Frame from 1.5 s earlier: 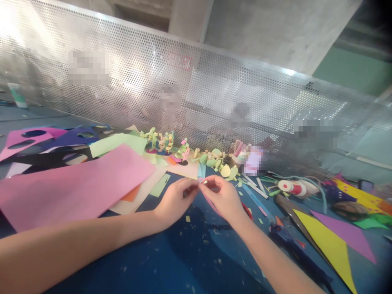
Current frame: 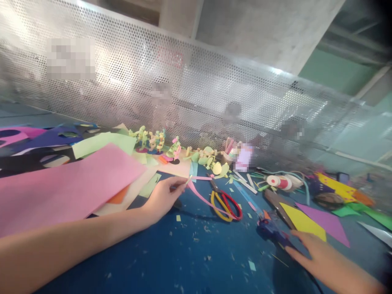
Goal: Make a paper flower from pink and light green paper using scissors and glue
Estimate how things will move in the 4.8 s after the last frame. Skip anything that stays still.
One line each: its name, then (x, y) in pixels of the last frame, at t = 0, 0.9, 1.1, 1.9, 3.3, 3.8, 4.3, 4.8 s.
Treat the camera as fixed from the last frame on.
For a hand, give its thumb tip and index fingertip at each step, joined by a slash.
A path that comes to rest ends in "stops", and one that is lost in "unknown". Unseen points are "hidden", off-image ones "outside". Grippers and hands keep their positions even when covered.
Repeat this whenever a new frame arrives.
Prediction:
pink paper strip: (203, 198) (202, 201) (201, 202) (201, 203) (202, 203) (203, 205) (202, 211) (203, 213)
dark blue glue gun: (277, 236) (239, 207) (230, 202) (213, 197) (261, 203) (274, 223) (275, 235) (275, 235)
left hand: (186, 186)/(189, 183) (188, 187)/(191, 182) (188, 187)/(191, 183) (188, 188)/(191, 184) (187, 188)/(189, 185) (188, 189)/(191, 185) (190, 194)/(196, 193) (192, 194)/(198, 194)
right hand: (287, 240)/(288, 235) (236, 224)/(230, 215) (226, 216)/(223, 221) (211, 207)/(207, 213) (253, 209)/(255, 209) (265, 223)/(266, 218) (195, 189)/(197, 190) (200, 190)/(198, 192)

